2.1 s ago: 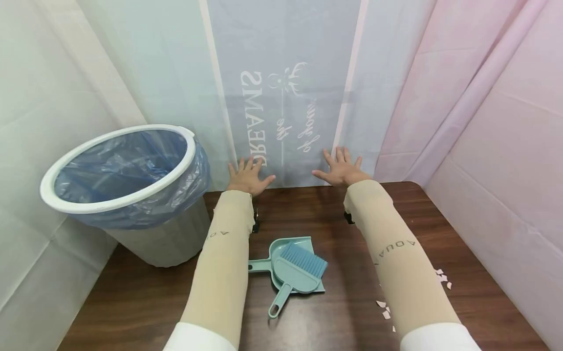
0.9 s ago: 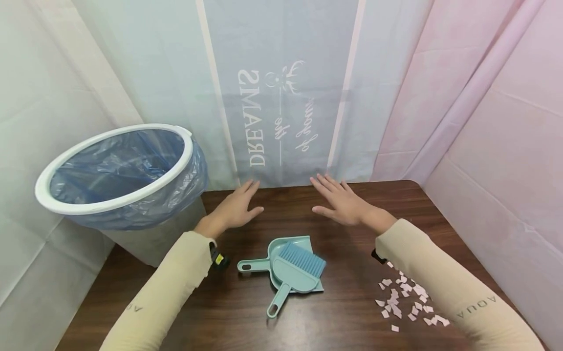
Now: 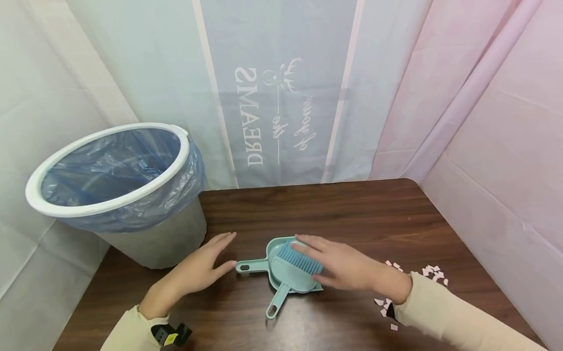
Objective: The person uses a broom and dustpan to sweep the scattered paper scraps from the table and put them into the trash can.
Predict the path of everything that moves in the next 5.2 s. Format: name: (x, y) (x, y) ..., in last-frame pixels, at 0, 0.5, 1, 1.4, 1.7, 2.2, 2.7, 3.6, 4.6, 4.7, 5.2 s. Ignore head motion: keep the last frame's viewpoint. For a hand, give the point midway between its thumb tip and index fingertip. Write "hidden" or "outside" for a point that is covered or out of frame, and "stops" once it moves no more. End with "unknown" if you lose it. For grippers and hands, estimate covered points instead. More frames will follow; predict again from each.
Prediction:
small teal hand broom: (293, 272) (293, 272) (293, 272) (293, 272) (295, 270) (295, 269) (295, 267) (298, 252) (299, 243) (302, 245) (333, 241)
left hand: (238, 250) (249, 263) (255, 268) (255, 268) (257, 269) stops
right hand: (306, 265) (283, 303) (274, 311) (274, 311) (272, 313) (273, 309) (273, 299) (288, 253) (302, 236) (306, 233) (341, 226)

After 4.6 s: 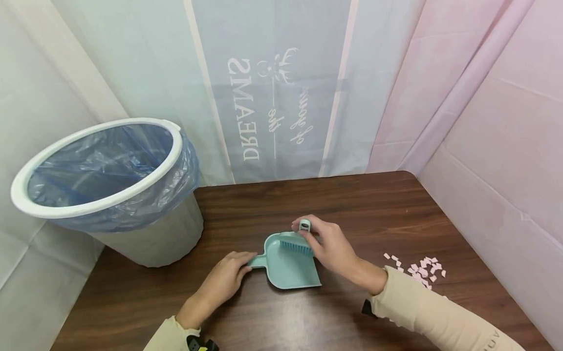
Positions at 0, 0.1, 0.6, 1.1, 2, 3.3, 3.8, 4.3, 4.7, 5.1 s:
small teal hand broom: (297, 240) (300, 241) (332, 237) (372, 279) (390, 310) (360, 248) (358, 223) (363, 235) (385, 227) (390, 240)
bunch of pale pink paper scraps: (396, 263) (396, 263) (396, 263) (396, 263) (396, 263) (389, 261) (373, 258) stops
right hand: (300, 232) (303, 229) (339, 221) (379, 254) (388, 278) (368, 231) (375, 214) (377, 222) (394, 210) (391, 219)

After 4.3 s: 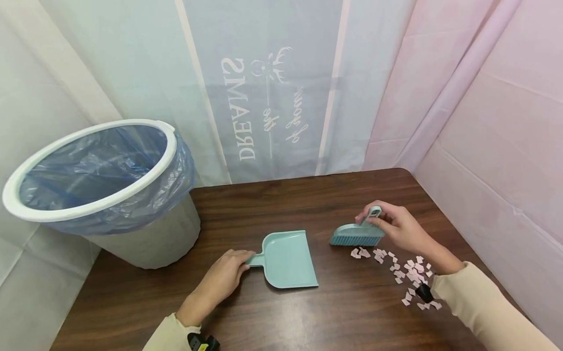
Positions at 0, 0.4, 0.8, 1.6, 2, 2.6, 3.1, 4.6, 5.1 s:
small teal hand broom: (359, 232) (381, 224) (386, 237) (355, 235) (366, 236) (348, 230) (360, 258) (355, 231) (361, 227)
bunch of pale pink paper scraps: (370, 254) (370, 254) (370, 254) (346, 257) (346, 257) (339, 258) stops
right hand: (372, 219) (389, 207) (386, 216) (363, 210) (370, 214) (359, 207) (363, 234) (367, 211) (365, 223)

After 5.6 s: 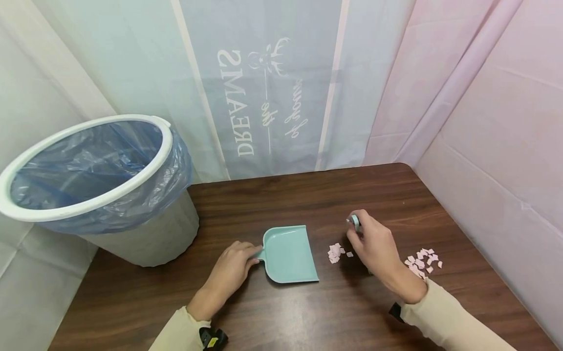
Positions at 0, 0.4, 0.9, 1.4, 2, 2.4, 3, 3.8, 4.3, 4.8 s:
small teal hand broom: (354, 224) (336, 228) (319, 231) (309, 235) (302, 242) (315, 237) (314, 236) (327, 238) (358, 245) (386, 248)
bunch of pale pink paper scraps: (336, 253) (333, 254) (317, 252) (305, 252) (294, 256) stops
right hand: (358, 224) (339, 225) (319, 225) (307, 226) (308, 223) (322, 215) (322, 218) (336, 216) (372, 221) (405, 223)

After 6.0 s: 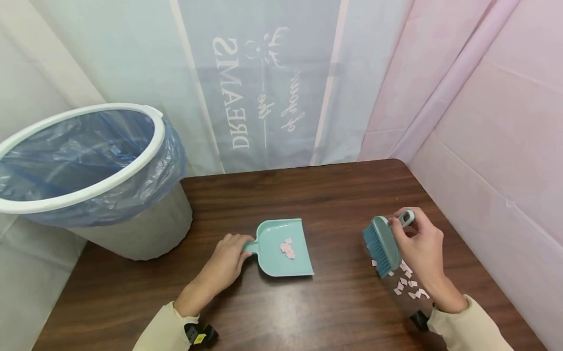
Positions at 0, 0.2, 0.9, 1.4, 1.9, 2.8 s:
teal plastic dustpan: (280, 249) (276, 247) (269, 234) (265, 230) (263, 220) (228, 183)
bunch of pale pink paper scraps: (288, 249) (284, 248) (279, 235) (276, 231) (274, 220) (245, 183)
left hand: (255, 251) (251, 248) (242, 234) (236, 230) (228, 218) (179, 180)

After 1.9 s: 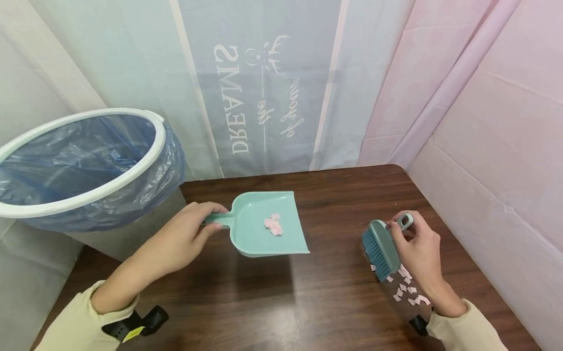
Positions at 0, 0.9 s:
teal plastic dustpan: (262, 224) (228, 188)
bunch of pale pink paper scraps: (274, 224) (245, 188)
left hand: (228, 222) (179, 184)

